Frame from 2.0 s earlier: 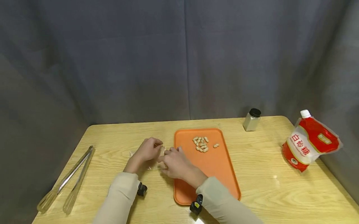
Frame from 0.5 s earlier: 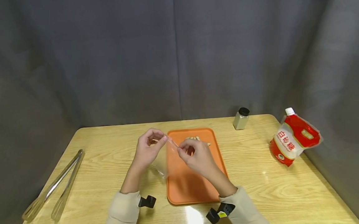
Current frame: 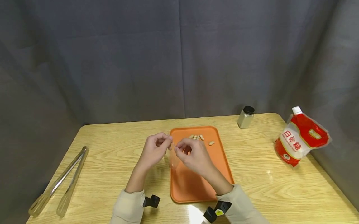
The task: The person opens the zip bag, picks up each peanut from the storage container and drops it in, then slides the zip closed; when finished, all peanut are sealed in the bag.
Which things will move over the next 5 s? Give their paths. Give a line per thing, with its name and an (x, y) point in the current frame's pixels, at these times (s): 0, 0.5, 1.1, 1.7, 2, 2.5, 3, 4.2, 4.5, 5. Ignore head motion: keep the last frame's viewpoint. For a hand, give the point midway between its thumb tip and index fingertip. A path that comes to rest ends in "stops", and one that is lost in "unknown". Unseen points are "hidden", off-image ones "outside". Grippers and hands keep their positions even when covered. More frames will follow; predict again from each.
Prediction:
peanut in shell: (211, 143) (211, 143) (211, 143) (211, 143) (211, 143) (211, 143) (211, 143) (210, 143) (210, 143) (203, 133)
left hand: (174, 139) (172, 139) (172, 140) (168, 144) (168, 143) (179, 145) (177, 145) (174, 144) stops
right hand: (177, 147) (172, 144) (172, 144) (180, 145) (184, 146) (183, 146) (183, 146) (210, 142) (209, 142) (201, 132)

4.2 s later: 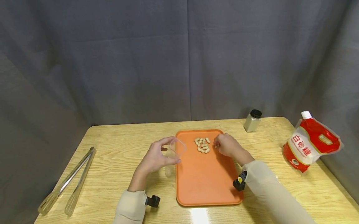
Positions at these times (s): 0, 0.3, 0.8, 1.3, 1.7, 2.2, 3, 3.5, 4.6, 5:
peanut in shell: (216, 146) (216, 146) (209, 136) (179, 137) (175, 141) (173, 145) hidden hidden hidden hidden
peanut in shell: (207, 151) (207, 151) (207, 151) hidden hidden hidden hidden (207, 151) (183, 136) (177, 140)
right hand: (216, 145) (215, 145) (207, 135) (180, 136) (176, 139) (175, 142) (203, 146) (209, 149) (184, 137) (179, 141)

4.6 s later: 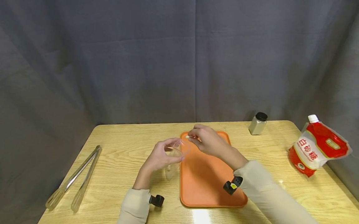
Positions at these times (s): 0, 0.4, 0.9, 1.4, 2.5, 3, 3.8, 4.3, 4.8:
peanut in shell: (187, 137) (182, 141) (179, 144) hidden hidden hidden hidden hidden hidden
peanut in shell: hidden hidden hidden hidden (204, 149) (190, 135) (179, 143) hidden hidden
right hand: (189, 138) (183, 141) (182, 142) (190, 138) (204, 148) (188, 137) (180, 142) (197, 137) (209, 146)

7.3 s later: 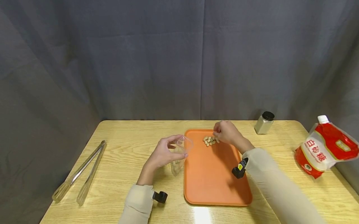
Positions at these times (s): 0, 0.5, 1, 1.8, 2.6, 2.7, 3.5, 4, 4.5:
peanut in shell: (217, 140) (216, 140) (215, 137) (182, 138) hidden hidden hidden hidden hidden
peanut in shell: (213, 142) (213, 142) (213, 142) hidden hidden hidden (211, 143) (209, 140) (187, 137)
right hand: (212, 132) (215, 138) (212, 135) (183, 137) (187, 133) (194, 131) (211, 142) (209, 140) (188, 136)

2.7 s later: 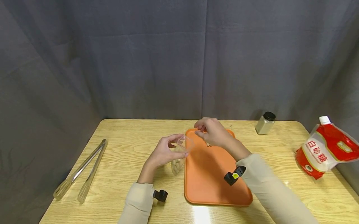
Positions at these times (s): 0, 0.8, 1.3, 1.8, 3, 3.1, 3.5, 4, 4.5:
peanut in shell: hidden (212, 142) (209, 140) (188, 136) (184, 142) hidden hidden hidden hidden
right hand: (195, 131) (211, 142) (209, 140) (189, 136) (185, 138) (187, 136) (204, 135) (205, 142) (203, 138)

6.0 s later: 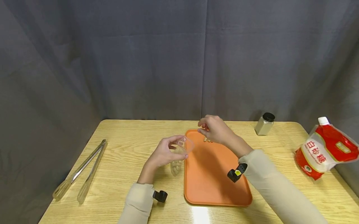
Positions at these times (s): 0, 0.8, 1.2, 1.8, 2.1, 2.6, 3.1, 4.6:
peanut in shell: hidden (211, 139) (212, 139) (186, 137) (184, 139) (182, 142) hidden hidden
peanut in shell: hidden (209, 139) (209, 139) (209, 139) (209, 139) (209, 139) (209, 139) (195, 131)
right hand: (198, 129) (211, 140) (212, 139) (188, 137) (184, 139) (184, 138) (207, 133) (195, 132)

